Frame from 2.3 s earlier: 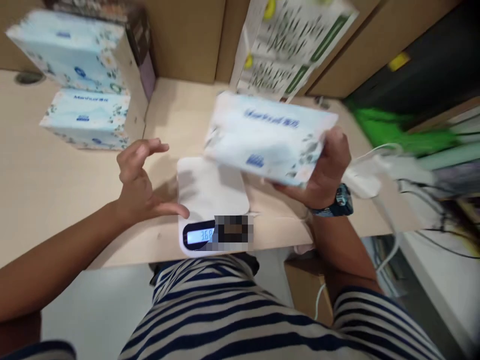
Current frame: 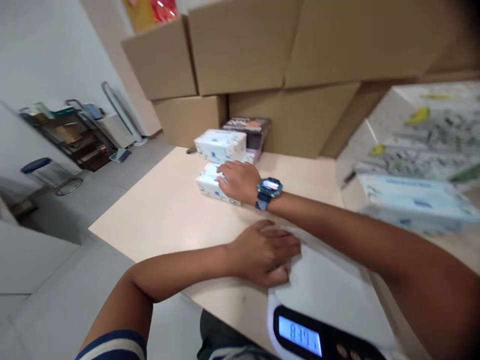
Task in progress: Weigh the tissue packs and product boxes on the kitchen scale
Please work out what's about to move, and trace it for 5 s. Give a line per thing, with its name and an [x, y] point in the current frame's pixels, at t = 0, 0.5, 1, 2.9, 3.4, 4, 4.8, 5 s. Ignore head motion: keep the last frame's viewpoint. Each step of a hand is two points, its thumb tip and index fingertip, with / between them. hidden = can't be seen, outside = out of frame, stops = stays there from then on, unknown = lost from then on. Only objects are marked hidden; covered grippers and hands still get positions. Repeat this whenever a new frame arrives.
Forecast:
light blue floral tissue pack: [215, 183] [215, 183] [228, 175] [407, 229] [360, 255] [356, 253] [354, 248] [354, 248]
left hand: [285, 268]/[298, 252] [290, 252]/[311, 247] [285, 250]/[309, 245] [293, 249]/[311, 245] [289, 267]/[296, 201] [279, 277]/[295, 200] [270, 242]/[287, 195] [271, 241]/[287, 194]
right hand: [216, 176]/[218, 171] [244, 171]/[252, 160] [234, 182]/[248, 156] [458, 325]/outside [392, 331]/[425, 249] [389, 319]/[435, 248] outside [434, 359]/outside

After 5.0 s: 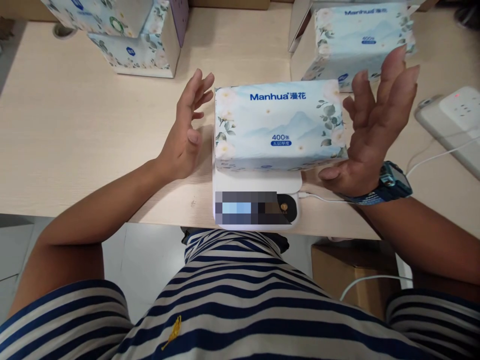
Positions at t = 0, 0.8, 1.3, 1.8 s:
light blue floral tissue pack: [278, 125] [278, 125] hidden outside
left hand: [187, 147]/[203, 68] [181, 131]/[165, 47] unknown
right hand: [316, 193]/[411, 76] [334, 180]/[427, 49] unknown

